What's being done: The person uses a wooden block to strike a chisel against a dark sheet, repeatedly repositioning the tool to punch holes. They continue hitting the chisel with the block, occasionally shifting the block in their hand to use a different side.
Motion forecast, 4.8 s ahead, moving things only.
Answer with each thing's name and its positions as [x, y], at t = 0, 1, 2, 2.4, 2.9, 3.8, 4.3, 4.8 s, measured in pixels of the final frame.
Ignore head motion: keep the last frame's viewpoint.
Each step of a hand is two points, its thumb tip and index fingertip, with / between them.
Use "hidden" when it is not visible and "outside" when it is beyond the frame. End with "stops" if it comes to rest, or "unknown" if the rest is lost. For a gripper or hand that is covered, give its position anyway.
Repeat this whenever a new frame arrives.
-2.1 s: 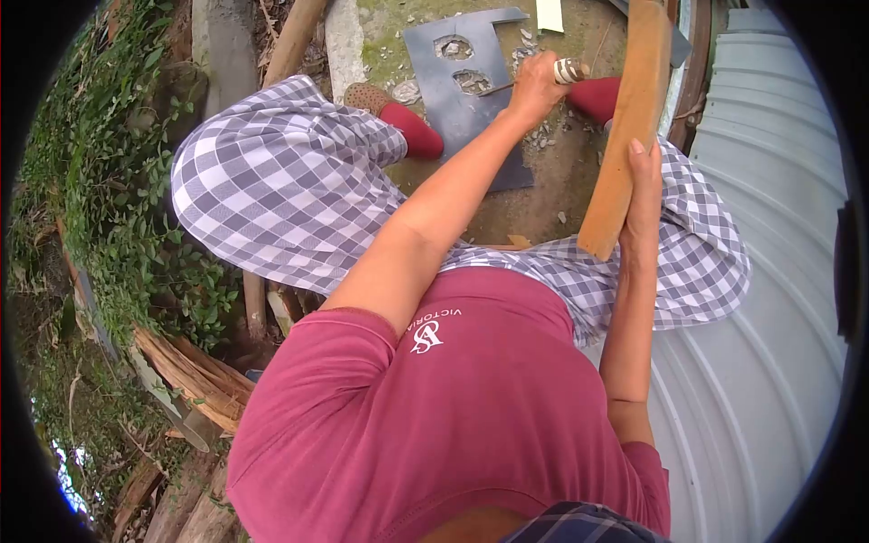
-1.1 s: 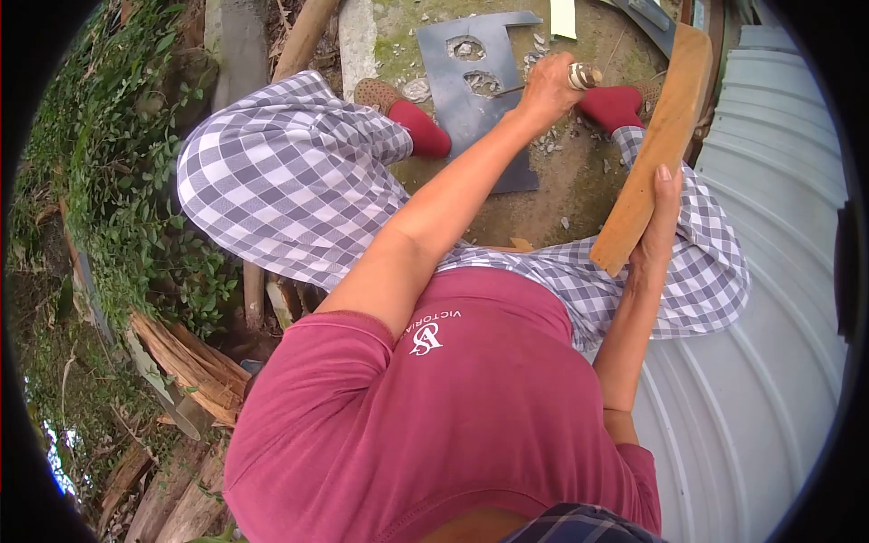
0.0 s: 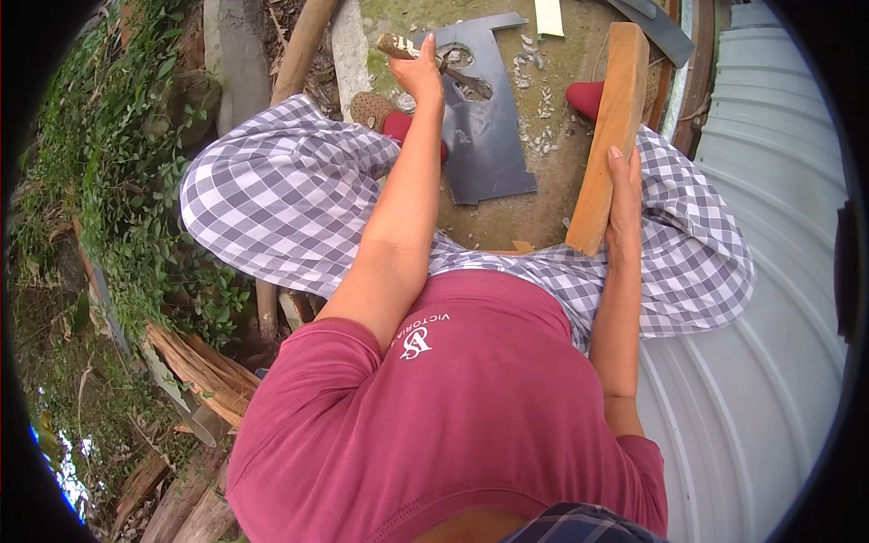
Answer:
wooden block: [615, 133] [591, 115] [300, 28] [264, 37] [316, 25] [611, 98] [601, 98] [697, 120]
wooden-handled chisel: [429, 62] [409, 84] [410, 71] [409, 68] [410, 71] [422, 64] [494, 54] [532, 73]
left hand: [435, 38]/[395, 42] [393, 61]/[376, 77] [411, 56]/[383, 66] [415, 53]/[384, 63] [413, 56]/[383, 67] [405, 41]/[394, 47] [515, 49]/[486, 35] [560, 74]/[547, 50]
right hand: [612, 148]/[616, 133] [587, 133]/[602, 116] [331, 36]/outside [353, 32]/outside [348, 42]/outside [618, 112]/[612, 98] [609, 113]/[603, 99] [698, 149]/[684, 146]

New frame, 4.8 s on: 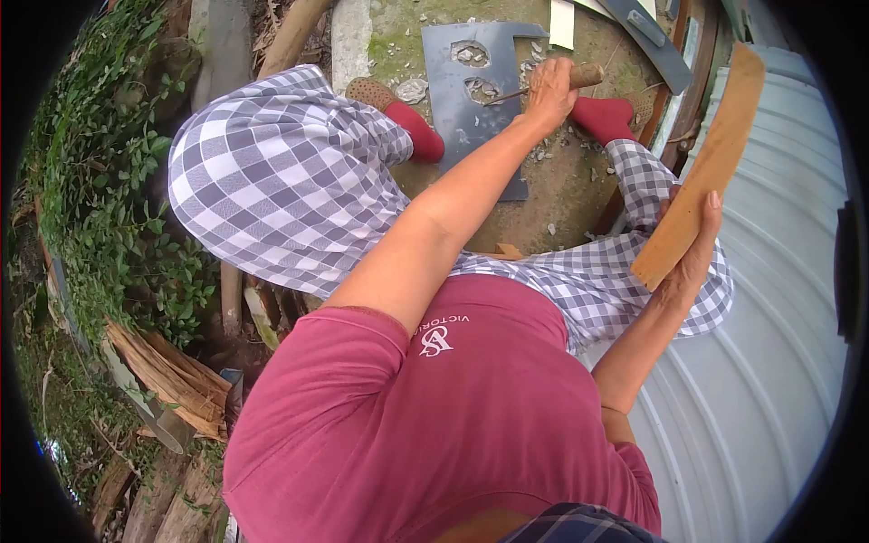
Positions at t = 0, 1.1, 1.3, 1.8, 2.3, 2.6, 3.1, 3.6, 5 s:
wooden block: [714, 163] [616, 168] [628, 168] [618, 161] [610, 162] [608, 162] [605, 161] [687, 171] [705, 179]
wooden-handled chisel: [550, 84] [551, 106] [548, 124] [449, 41] [506, 51] [513, 53] [548, 92] [555, 99] [547, 95]
left hand: [576, 89]/[570, 65] [572, 119]/[575, 98] [569, 138]/[578, 120] [470, 24]/[445, 23] [536, 45]/[509, 32] [542, 51]/[517, 35] [574, 98]/[568, 73] [578, 112]/[574, 92] [573, 105]/[566, 85]
right hand: [715, 190]/[696, 180] [618, 181]/[612, 167] [631, 181]/[623, 168] [620, 175]/[616, 161] [612, 174]/[611, 160] unknown

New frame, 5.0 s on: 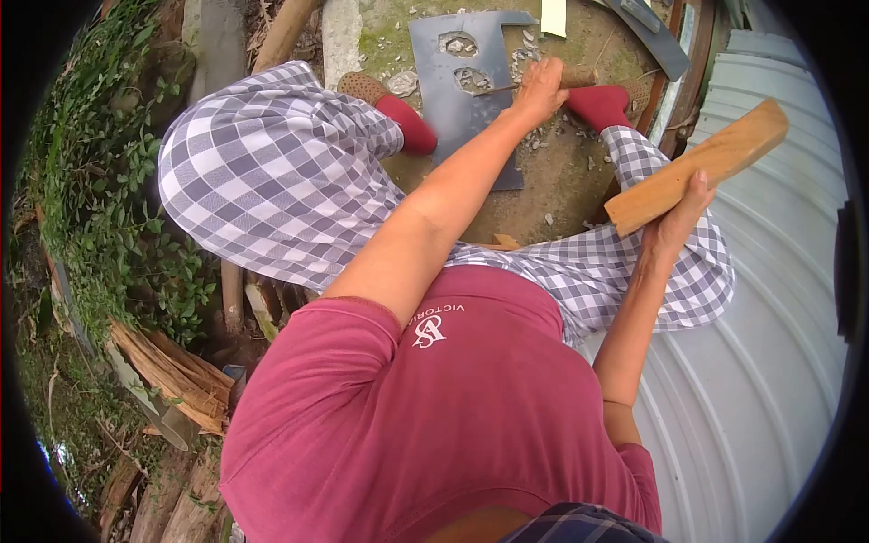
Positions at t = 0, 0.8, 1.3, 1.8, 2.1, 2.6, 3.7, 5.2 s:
wooden block: [702, 163] [637, 142] [648, 150] [639, 134] [577, 139] [613, 145] [625, 143] outside
wooden-handled chisel: [539, 83] [540, 85] [537, 80] [535, 75] [536, 87] [539, 111] [425, 44] [422, 40]
left hand: [566, 92]/[558, 72] [566, 97]/[558, 77] [563, 90]/[555, 69] [561, 83]/[552, 61] [564, 94]/[558, 72] [560, 123]/[564, 107] [443, 15]/[427, 19] [437, 25]/[431, 26]
right hand: [685, 168]/[685, 157] [637, 164]/[640, 141] [656, 168]/[641, 156] [636, 153]/[637, 134] [579, 157]/[606, 143] [611, 157]/[611, 146] [625, 154]/[618, 143] [415, 6]/outside

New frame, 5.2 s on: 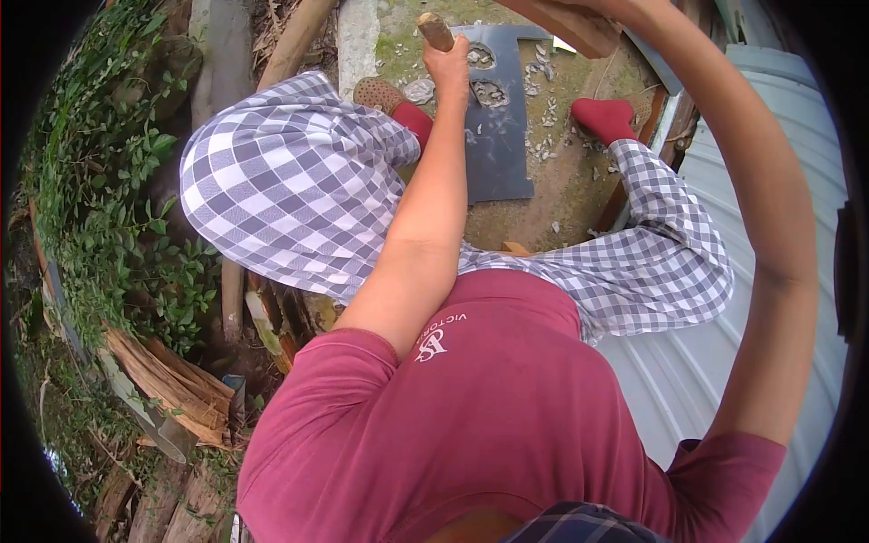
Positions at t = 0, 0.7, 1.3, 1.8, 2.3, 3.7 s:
wooden block: [536, 11] [605, 56] [694, 45] [601, 26] [552, 44] [596, 130]
wooden-handled chisel: [444, 49] [452, 49] [458, 48] [468, 48] [455, 50] [435, 55]
left hand: [459, 36]/[452, 36] [464, 36]/[457, 37] [472, 36]/[464, 38] [488, 42]/[471, 39] [474, 43]/[458, 35] [443, 32]/[410, 39]
right hand: [476, 17]/outside [603, 78]/[613, 32] unknown

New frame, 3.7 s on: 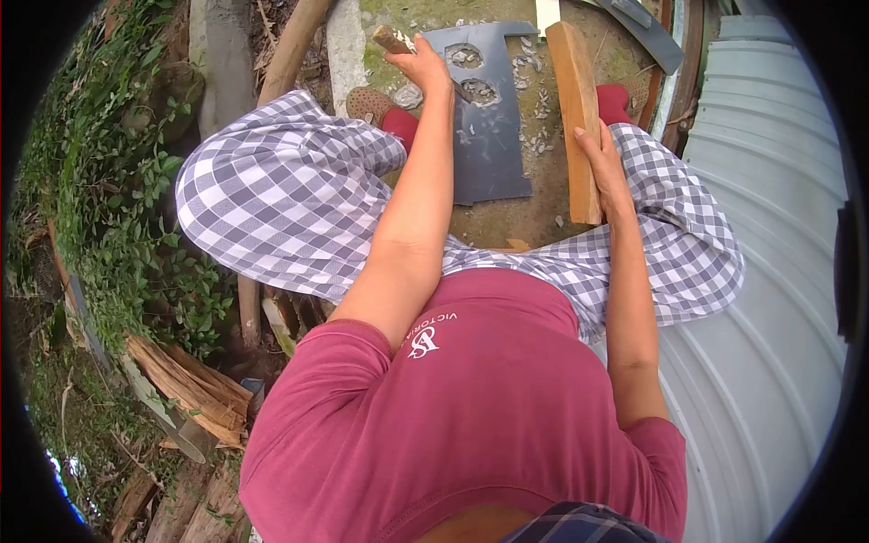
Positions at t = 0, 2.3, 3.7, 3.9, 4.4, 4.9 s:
wooden block: [580, 115] hidden [626, 102] [612, 120] [599, 100] [559, 52]
wooden-handled chisel: [414, 60] hidden [413, 69] [414, 64] [430, 53] [464, 43]

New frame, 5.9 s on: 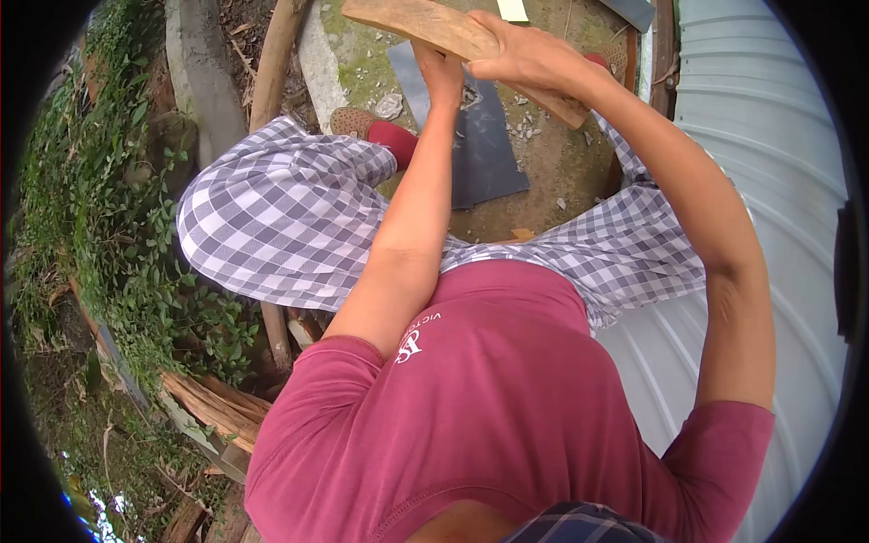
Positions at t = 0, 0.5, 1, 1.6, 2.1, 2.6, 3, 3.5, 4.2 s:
wooden block: [459, 37] [447, 27] [419, 18] [464, 38] [522, 72] [571, 89] [565, 87] stops
wooden-handled chisel: [440, 56] [433, 53] [423, 50] [418, 49] [387, 98] [391, 78] [398, 91] [394, 85] [403, 79]
left hand: [458, 35]/[430, 27] [451, 36]/[423, 28] [444, 37]/[417, 31] [436, 41]/[411, 37] [377, 79]/[368, 81] [388, 58]/[363, 65] [388, 70]/[371, 80] [389, 64]/[362, 73] [395, 55]/[377, 60]
right hand: [476, 67]/[481, 11] [461, 51]/outside [436, 36]/outside [412, 15]/outside [514, 78]/[531, 45] [576, 117]/[584, 99] [569, 113]/[576, 93] stops

